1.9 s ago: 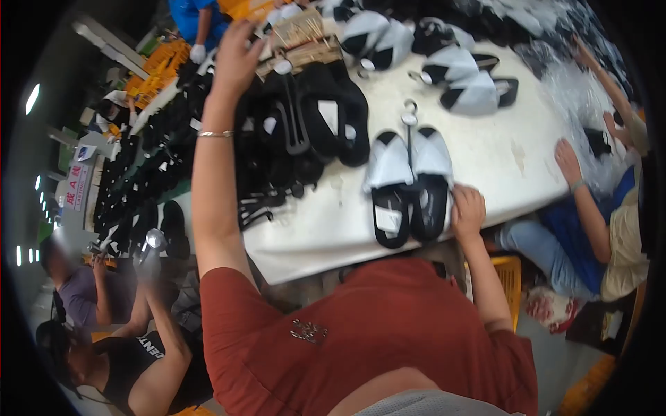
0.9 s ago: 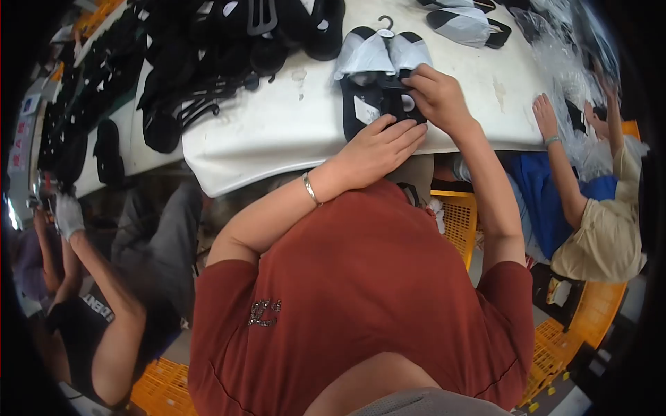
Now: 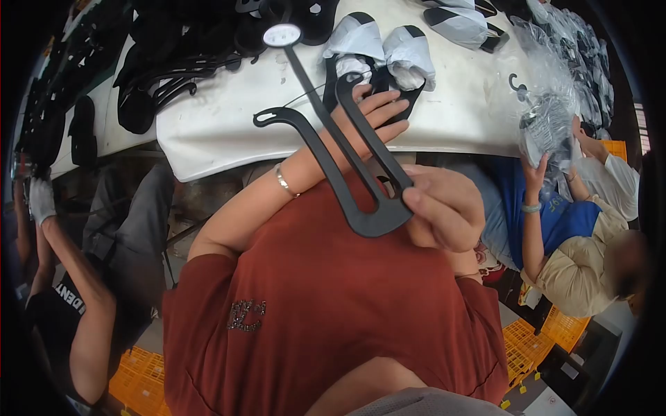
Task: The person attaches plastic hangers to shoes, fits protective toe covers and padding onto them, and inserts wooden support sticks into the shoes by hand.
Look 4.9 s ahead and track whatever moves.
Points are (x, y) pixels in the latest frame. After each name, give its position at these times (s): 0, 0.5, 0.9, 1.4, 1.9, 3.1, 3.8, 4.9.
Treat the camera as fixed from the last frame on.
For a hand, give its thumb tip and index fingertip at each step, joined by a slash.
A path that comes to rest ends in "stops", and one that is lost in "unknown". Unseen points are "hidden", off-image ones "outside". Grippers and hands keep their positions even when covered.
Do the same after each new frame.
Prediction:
black loafer with round sticker: (401, 81) (398, 89) (398, 89) (398, 89) (398, 89) (398, 89) (398, 89) (421, 97)
black plastic shoe hanger: (338, 140) (303, 144) (284, 113) (287, 86) (277, 89) stops
crumpled white paper wad: (410, 77) (410, 77) (402, 72) (404, 66) (430, 84) (513, 193) hidden hidden
crumpled white paper wad: (352, 70) (352, 70) (352, 70) (352, 70) (352, 75) (499, 176) hidden hidden
white tissue toe wrap: (409, 52) (409, 52) (409, 52) (409, 52) (409, 52) (409, 52) (409, 52) (542, 73)
left hand: (386, 141)/(403, 124) (267, 166)/(283, 143) (271, 65)/(272, 59) (346, 44)/(356, 38) (344, 72)/(362, 68) (422, 173)/(469, 167) (399, 136)/(414, 117) (405, 146)/(398, 141)
right hand: (402, 192)/(401, 192) (425, 116)/(420, 100) (408, 86)/(413, 70) (405, 82)/(417, 71) (443, 95)/(456, 91) (506, 211)/(508, 175) (475, 177)/(483, 160) unknown

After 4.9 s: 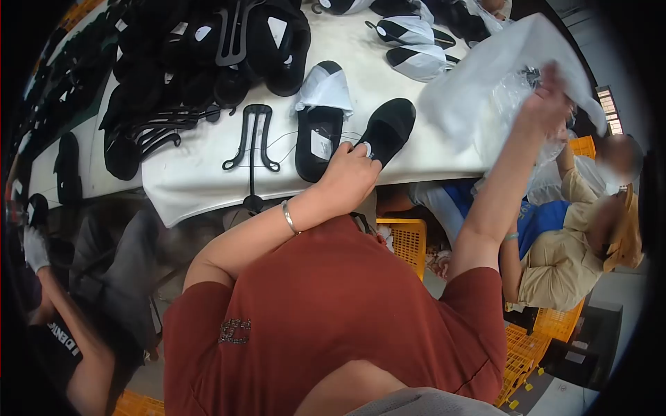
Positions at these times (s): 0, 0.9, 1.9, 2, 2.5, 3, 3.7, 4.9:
black loafer with white tag: (321, 123) (319, 117) (341, 99) stops
black plastic shoe hanger: (253, 151) (253, 151) (253, 151) (253, 151) (253, 151) (253, 151) (262, 138) (380, 105)
white tissue toe wrap: (489, 94) (396, 43) hidden hidden hidden hidden hidden hidden
white tissue toe wrap: (324, 89) (323, 90) (514, 47) (524, 74) (521, 90) (510, 94) (488, 86) hidden
left hand: (374, 181)/(367, 177) (334, 153)/(326, 147) (329, 128)/(329, 114) (327, 130)/(329, 117) (326, 130)/(328, 121) (326, 132)/(328, 121) (282, 177)/(268, 141) (364, 151)/(370, 92)
right hand: (558, 79)/(562, 76) (356, 104)/(351, 90) (543, 100)/(548, 101) (534, 110)/(538, 110) (494, 101)/(502, 95) (497, 119)/(498, 115) (413, 136)/(417, 128) (414, 139)/(418, 130)

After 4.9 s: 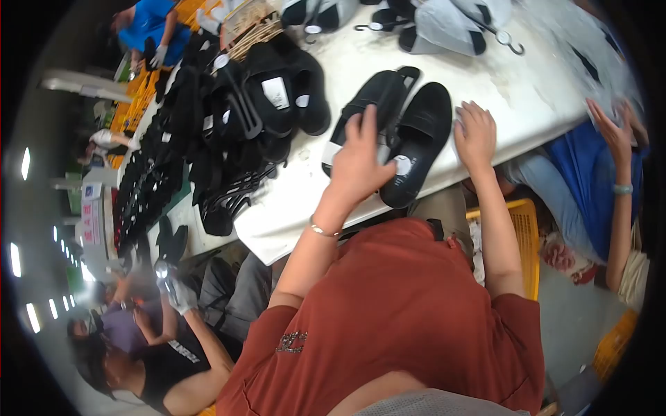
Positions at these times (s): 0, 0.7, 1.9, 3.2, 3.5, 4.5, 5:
black loafer with white tag: (366, 112) (355, 145) (180, 213) (176, 205) (180, 186) (180, 186) hidden
black loafer with round sticker: (418, 142) (413, 169) (213, 194) (190, 178) hidden hidden hidden
black plastic shoe hanger: (393, 109) (397, 140) (181, 208) (166, 167) (159, 166) hidden hidden
left hand: (392, 165)/(367, 106) (367, 188)/(366, 152) (192, 242)/(169, 223) (177, 177)/(173, 180) (168, 176)/(166, 180) (427, 114)/(433, 120) (424, 118)/(428, 119)
right hand: (459, 123)/(460, 110) (460, 120)/(459, 107) (462, 122)/(459, 107) (464, 120)/(463, 107) (464, 121)/(462, 108) (460, 123)/(458, 109) (431, 25)/(423, 9)

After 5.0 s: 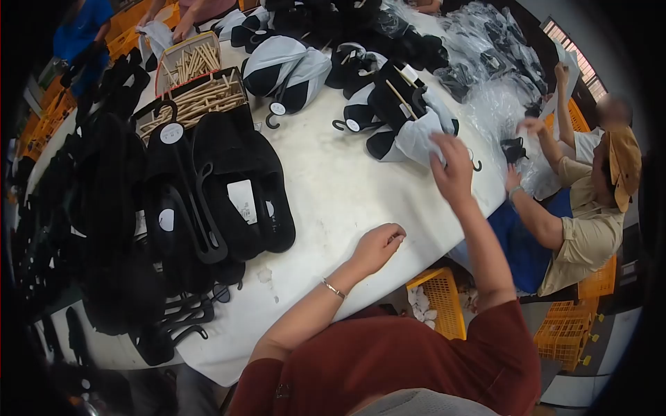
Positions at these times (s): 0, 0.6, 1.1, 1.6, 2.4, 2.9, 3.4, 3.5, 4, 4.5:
tissue-wrapped black loafer with white tag: (411, 135) (408, 130) (350, 234) (350, 274) (343, 270) (346, 264) (324, 255) (322, 251) (320, 258) (333, 259)
tissue-wrapped black loafer with round sticker: (421, 104) (428, 108) (398, 232) (383, 253) (382, 255) (383, 243) (362, 223) (360, 225) (377, 239) (383, 244)
black plastic shoe hanger: (450, 145) (450, 151) (414, 182) (359, 226) (355, 227) (356, 218) (342, 213) (340, 210) (338, 215) (344, 216)
wooden support stick: (402, 100) (411, 113) (355, 275) (356, 289) stops
left hand: (402, 239)/(402, 238) (400, 240)/(402, 237) (440, 364)/(448, 356) (374, 328)/(354, 293) (372, 312)/(343, 287) (338, 300)/(308, 266) (319, 289)/(301, 266) (319, 289)/(301, 268) (303, 269)/(299, 258) (327, 281)/(309, 256)
right hand: (433, 153)/(433, 136) (414, 105)/(414, 98) (383, 272)/(383, 268) (403, 259)/(420, 219) (375, 274)/(391, 232) (391, 190)/(388, 162) (361, 202)/(349, 186) (358, 200)/(347, 185) (355, 211)/(351, 197) (351, 202)/(346, 194)

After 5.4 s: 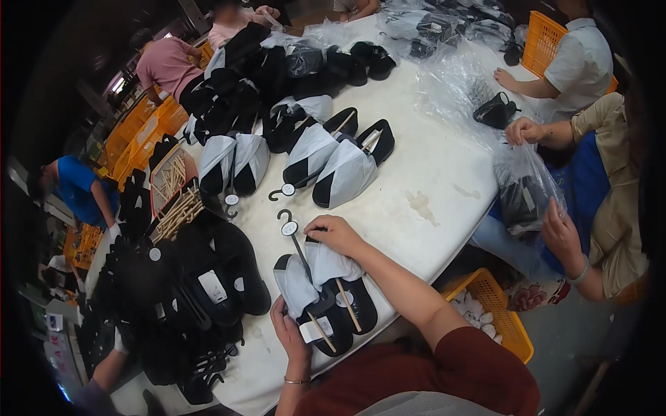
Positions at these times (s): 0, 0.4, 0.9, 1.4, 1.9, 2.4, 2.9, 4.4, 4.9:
tissue-wrapped black loafer with round sticker: (341, 281) (339, 284) (340, 276) (344, 267) (336, 290) stops
black plastic shoe hanger: (306, 266) (306, 265) (314, 255) (308, 260) (302, 265) stops
left hand: (287, 316)/(284, 299) (292, 315)/(283, 299) (309, 317)/(282, 305) (319, 343)/(289, 322) (303, 342)/(276, 325) (303, 339)/(280, 323) (302, 339)/(282, 320) (299, 342)/(284, 321) (295, 341)/(288, 320)
right hand: (309, 236)/(307, 233) (321, 217)/(317, 218) (328, 211)/(327, 208) (334, 204)/(333, 201) (290, 104)/(285, 67) (314, 10)/outside (354, 114)/(347, 78) (371, 278)/(368, 263) (372, 279)/(371, 262)

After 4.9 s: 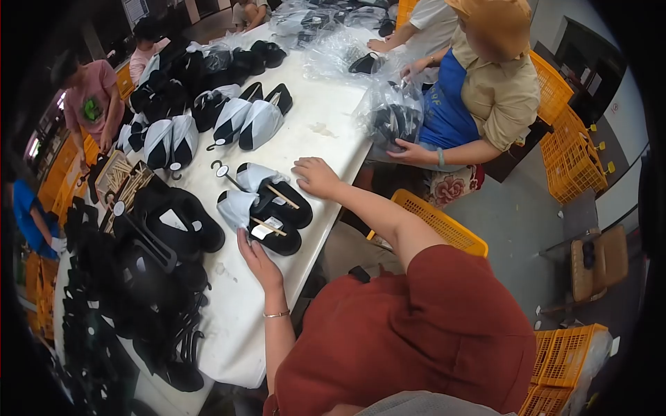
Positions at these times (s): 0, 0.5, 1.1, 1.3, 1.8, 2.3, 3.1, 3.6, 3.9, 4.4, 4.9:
wooden support stick: (268, 227) (268, 227) (270, 225) (260, 220) (281, 237) (280, 216) (318, 219) (325, 204) (261, 175) hidden hidden
wooden support stick: (282, 197) (282, 197) (276, 192) (282, 196) (290, 206) (268, 194) (312, 216) (321, 198) (261, 169) hidden hidden
left hand: (254, 243)/(243, 229) (258, 239)/(242, 229) (273, 233)/(271, 223) (286, 236)/(283, 230) (284, 241)/(275, 237) (278, 242)/(266, 235) (307, 224)/(282, 195) (309, 240)/(304, 233) (261, 205)/(269, 206) (126, 162)/(130, 159) (267, 193)/(263, 181)
right hand: (300, 182)/(294, 171) (299, 180)/(294, 170) (294, 203)/(288, 201) (305, 207)/(294, 204) (295, 206)/(286, 201) (283, 218)/(280, 214) (293, 232)/(280, 220) (325, 185)/(315, 182) (333, 202)/(321, 194) (319, 208)/(313, 207) (288, 168)/(286, 168)

